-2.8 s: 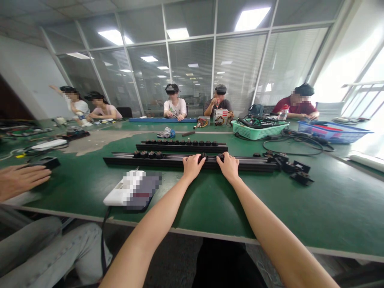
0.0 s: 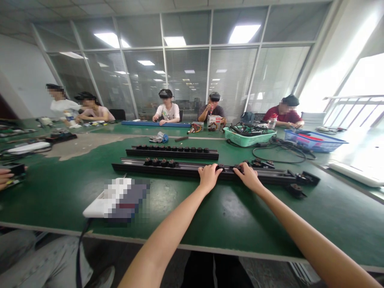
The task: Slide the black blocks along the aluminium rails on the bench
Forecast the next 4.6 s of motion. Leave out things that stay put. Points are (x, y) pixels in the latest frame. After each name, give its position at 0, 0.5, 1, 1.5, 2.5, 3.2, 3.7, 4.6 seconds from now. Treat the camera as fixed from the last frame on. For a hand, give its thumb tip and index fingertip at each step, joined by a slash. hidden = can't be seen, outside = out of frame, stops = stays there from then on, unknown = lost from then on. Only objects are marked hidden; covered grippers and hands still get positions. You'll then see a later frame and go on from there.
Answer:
black sliding block: (240, 167) (244, 166) (243, 167) (246, 168) (245, 168) (244, 166) (246, 166) (248, 165)
black sliding block: (220, 167) (225, 166) (225, 165) (226, 168) (227, 167) stops
left hand: (222, 169)/(218, 168) (227, 167)/(222, 167) (224, 170)/(222, 166) (225, 172)/(223, 168) (225, 173)/(223, 169) (227, 170)/(225, 164) stops
right hand: (235, 169)/(238, 168) (238, 167)/(242, 166) (240, 168)/(242, 165) (241, 170)/(243, 167) (241, 169)/(242, 168) (241, 165)/(242, 165) (242, 164)/(244, 165) (244, 165)/(246, 162)

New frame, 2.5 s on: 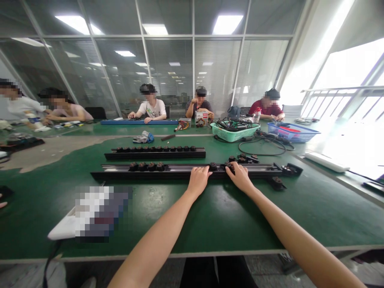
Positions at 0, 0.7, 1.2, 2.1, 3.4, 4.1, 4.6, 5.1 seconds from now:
black sliding block: (230, 166) (230, 164) (231, 164) (233, 163) (239, 164) (240, 163) stops
left hand: (211, 172)/(210, 168) (213, 170)/(211, 163) (213, 170)/(213, 162) (213, 170)/(212, 161) (216, 175)/(215, 163) stops
right hand: (227, 168)/(228, 165) (226, 163)/(228, 163) (228, 163)/(229, 163) (229, 163)/(231, 160) (233, 165)/(237, 164) (235, 164)/(237, 162) (236, 164)/(237, 162) (238, 164)/(239, 161)

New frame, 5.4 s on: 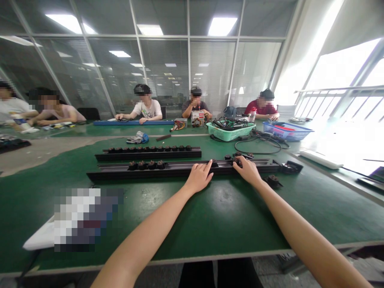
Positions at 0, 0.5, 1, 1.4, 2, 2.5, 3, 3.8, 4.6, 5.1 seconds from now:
black sliding block: (238, 162) (238, 162) (238, 161) (238, 161) (239, 162) (240, 161) (240, 161) (241, 161) (243, 161) (247, 160)
right hand: (234, 163)/(235, 160) (234, 162)/(236, 159) (235, 163)/(237, 160) (235, 163)/(236, 160) (236, 163)/(238, 160) (236, 163)/(237, 160) (236, 163)/(238, 164) (237, 162)/(239, 163) (239, 162)/(244, 157) (243, 162)/(248, 159)

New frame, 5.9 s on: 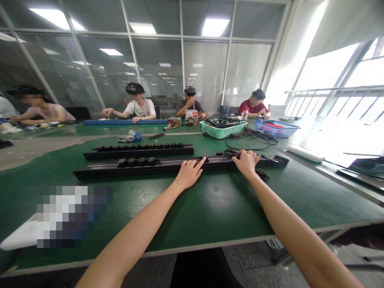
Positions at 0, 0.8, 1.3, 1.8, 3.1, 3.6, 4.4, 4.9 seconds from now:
black sliding block: (239, 156) (239, 157) (243, 156) (245, 156) (249, 157) (250, 156) (253, 156) (259, 157)
right hand: (235, 157)/(239, 155) (234, 156)/(241, 156) (239, 155)/(243, 155) (241, 155)/(246, 156) (243, 156)/(250, 157) (245, 156)/(250, 157) (248, 155)/(252, 157) (253, 155)/(257, 154)

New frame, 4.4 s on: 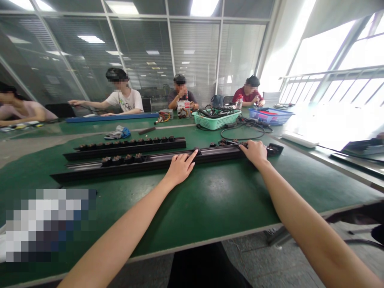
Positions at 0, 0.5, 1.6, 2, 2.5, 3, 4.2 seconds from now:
black sliding block: (247, 146) (251, 148) (256, 146) (256, 145) (255, 145) hidden (255, 145)
right hand: (241, 145)/(246, 147) (247, 145)/(251, 144) (255, 143)/(258, 140) stops

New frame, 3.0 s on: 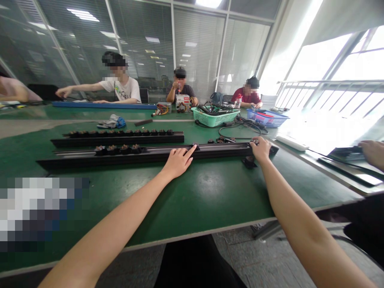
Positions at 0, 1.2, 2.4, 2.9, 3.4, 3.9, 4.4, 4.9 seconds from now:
left hand: (191, 158)/(195, 146) (192, 158)/(197, 146) (192, 159)/(197, 146) (192, 159)/(197, 147) (192, 159)/(197, 147) (192, 159)/(197, 147) (193, 159)/(196, 149) (148, 143)/(145, 143)

